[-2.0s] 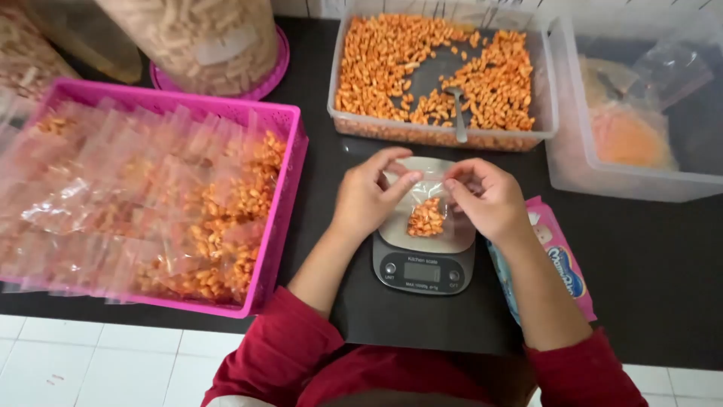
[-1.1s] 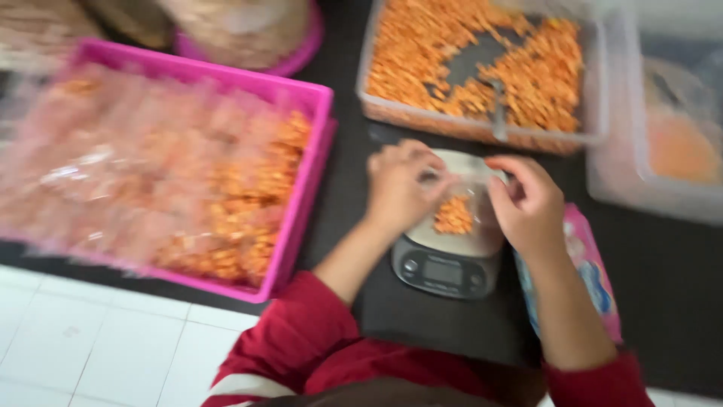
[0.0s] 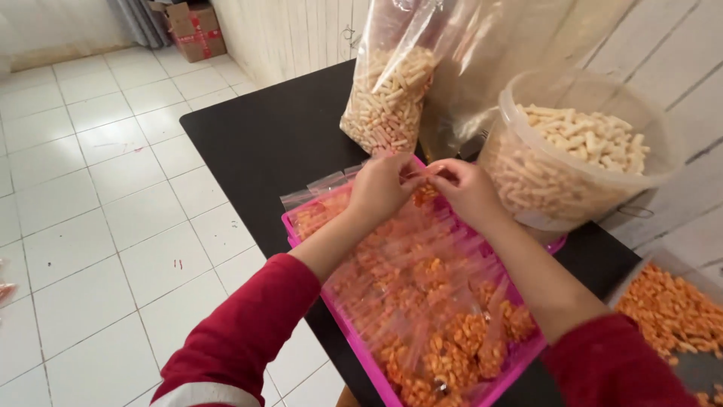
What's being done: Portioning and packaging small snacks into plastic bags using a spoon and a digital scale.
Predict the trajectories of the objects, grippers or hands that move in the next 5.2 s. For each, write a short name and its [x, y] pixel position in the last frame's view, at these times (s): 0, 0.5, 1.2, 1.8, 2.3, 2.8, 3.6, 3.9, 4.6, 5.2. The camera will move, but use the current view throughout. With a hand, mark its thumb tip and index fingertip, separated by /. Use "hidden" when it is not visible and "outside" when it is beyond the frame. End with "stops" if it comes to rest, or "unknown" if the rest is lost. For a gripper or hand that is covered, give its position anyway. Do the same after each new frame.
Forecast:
small clear zip bag of orange snacks: [423, 187] [401, 179] hidden hidden hidden hidden hidden hidden hidden hidden
small clear zip bag of orange snacks: hidden hidden hidden hidden hidden outside outside outside [703, 346] [715, 353]
left hand: [426, 181]/[418, 175] [400, 176]/[384, 173] [634, 272]/[625, 246] outside outside outside outside outside outside/[722, 339] outside
right hand: [430, 180]/[427, 169] [402, 182]/[407, 171] [650, 343]/[645, 324] outside outside outside outside outside outside outside

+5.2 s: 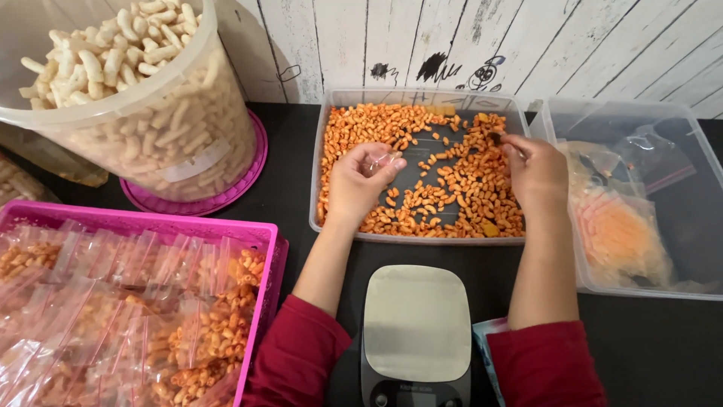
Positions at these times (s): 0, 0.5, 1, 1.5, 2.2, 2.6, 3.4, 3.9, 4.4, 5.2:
small clear zip bag of orange snacks: [380, 163] [383, 164] [382, 164] [391, 167] [385, 167] [382, 165] [389, 164] [396, 185] [414, 263] [411, 334]
metal spoon: [499, 140] [511, 172] [447, 177] [470, 142] [446, 168] [453, 172] [446, 152] [458, 205] [452, 216] [444, 232]
left hand: [403, 161]/[386, 144] [405, 165]/[389, 147] [407, 167]/[391, 149] [419, 180]/[400, 150] [412, 173]/[393, 147] [406, 169]/[389, 148] [410, 175]/[392, 138] [407, 165]/[409, 154] [407, 245]/[419, 227] [382, 297]/[372, 276]
right hand: [508, 144]/[504, 140] [504, 156]/[506, 176] [451, 162]/[450, 173] [488, 125]/[474, 134] [449, 162]/[442, 169] [461, 156]/[455, 166] [452, 153]/[441, 152] [460, 209]/[445, 194] [439, 281]/[441, 230] [461, 294]/[461, 275]

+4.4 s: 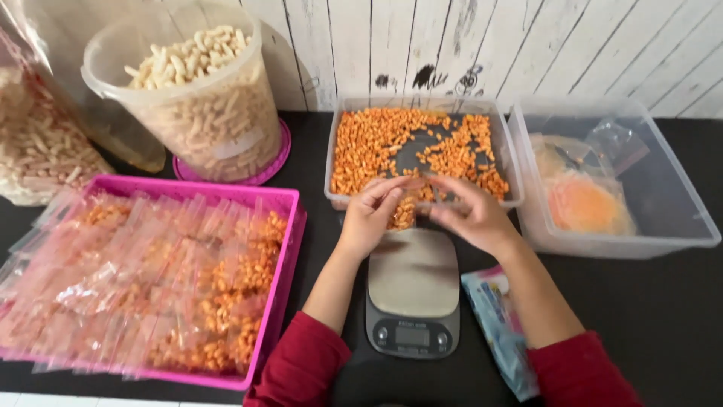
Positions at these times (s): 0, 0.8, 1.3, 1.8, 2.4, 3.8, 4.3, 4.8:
small clear zip bag of orange snacks: [406, 205] [405, 268] [407, 267] [359, 277] [104, 208] hidden hidden hidden
metal spoon: [439, 180] [433, 195] stops
left hand: [399, 191]/[408, 176] [381, 239]/[373, 221] [394, 243]/[388, 237] [348, 276]/[347, 273] [109, 204]/[104, 205] [350, 162]/[340, 149] [555, 197]/[552, 205] [560, 207]/[551, 202]
right hand: [425, 217]/[426, 180] [446, 238]/[446, 224] [432, 247]/[434, 230] [388, 252]/[386, 240] [115, 197]/[101, 195] [402, 198]/[397, 188] [586, 200]/[586, 196] [568, 210]/[573, 203]

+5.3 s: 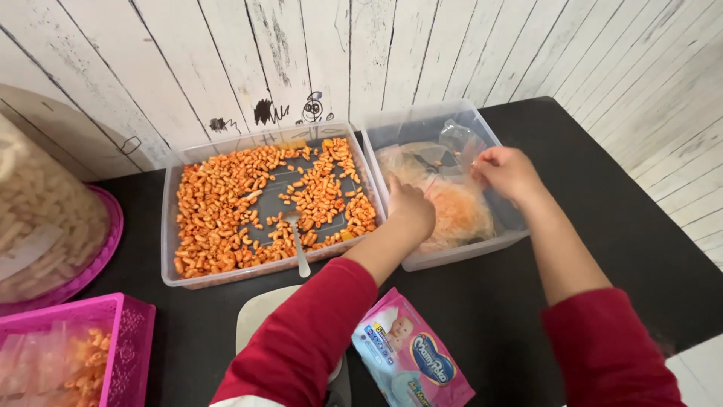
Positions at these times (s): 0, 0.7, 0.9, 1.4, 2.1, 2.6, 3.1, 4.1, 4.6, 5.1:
small clear zip bag of orange snacks: [472, 162] [414, 156] [332, 169] [238, 202] [204, 200] [192, 190] [203, 192] [203, 194] [222, 201] [218, 199]
metal spoon: [297, 242] [297, 242] [297, 242] [297, 242] [297, 242] [275, 224] [308, 170] [296, 197] [297, 164] [298, 153]
left hand: [425, 218]/[421, 209] [400, 161]/[399, 148] [327, 166]/[321, 164] [249, 205]/[228, 175] [242, 204]/[212, 174] [226, 195]/[173, 164] [232, 201]/[188, 165] [227, 204]/[188, 167] [245, 214]/[217, 173] [234, 203]/[213, 174]
right hand: [476, 166]/[473, 166] [427, 168]/[442, 132] [351, 177]/[361, 138] [248, 203]/[234, 194] [277, 204]/[279, 196] [269, 208]/[261, 211] [298, 165]/[306, 167] [300, 178]/[296, 189] [309, 144]/[301, 154] [309, 143]/[300, 149]

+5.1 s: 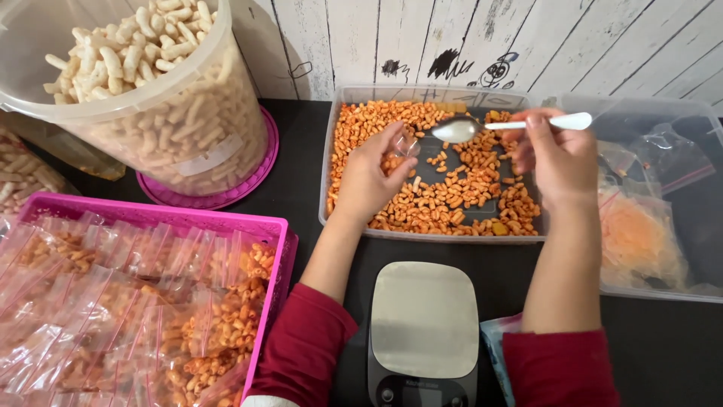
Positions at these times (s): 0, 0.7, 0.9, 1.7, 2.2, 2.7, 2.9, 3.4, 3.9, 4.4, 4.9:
small clear zip bag of orange snacks: [399, 153] [400, 156] [400, 156] [402, 159] [395, 151] [420, 211] [435, 258] [425, 324] [424, 324] [421, 320] [402, 345]
metal spoon: [508, 125] [460, 177] [481, 161] [455, 146] [447, 181] [437, 218] stops
left hand: [415, 162]/[404, 124] [423, 170]/[405, 123] [418, 170]/[404, 123] [421, 172]/[411, 127] [393, 147]/[411, 126] [404, 182]/[424, 177] [431, 229]/[445, 226] [418, 307]/[408, 276] [402, 289]/[392, 267] [411, 290]/[407, 284] [380, 332]/[385, 320]
right hand: [531, 118]/[514, 122] [469, 159]/[462, 172] [501, 139]/[492, 153] [468, 145]/[458, 144] [454, 193]/[442, 180] [430, 267]/[440, 219] [453, 248]/[453, 233] [454, 303]/[468, 271] [476, 303]/[481, 277] [448, 299]/[453, 271] [432, 314]/[430, 290]

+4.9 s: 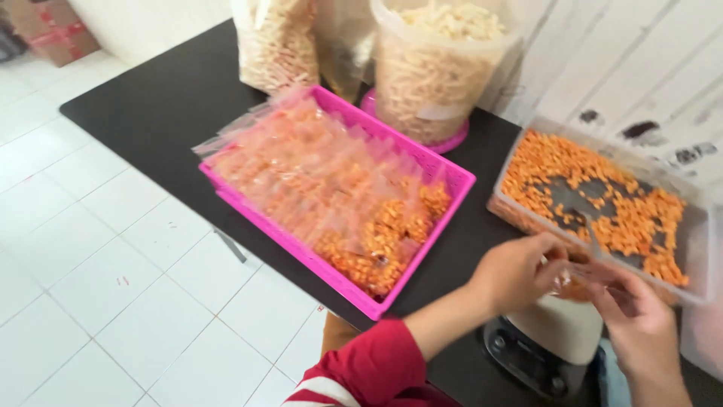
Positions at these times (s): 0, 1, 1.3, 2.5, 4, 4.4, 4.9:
small clear zip bag of orange snacks: [572, 283] [323, 117] [319, 115] hidden [333, 126] stops
small empty clear zip bag: hidden hidden hidden hidden [648, 158] [624, 165] [617, 181]
left hand: [561, 263]/[559, 262] [317, 116]/[313, 113] [311, 114]/[293, 110] outside [646, 176]/[635, 175] [628, 176]/[621, 178] [630, 208]/[645, 143]
right hand: [592, 283]/[591, 269] [331, 116]/[326, 112] [330, 122]/[329, 110] outside [677, 172]/[666, 163] [646, 171]/[644, 163] [631, 185]/[624, 175]

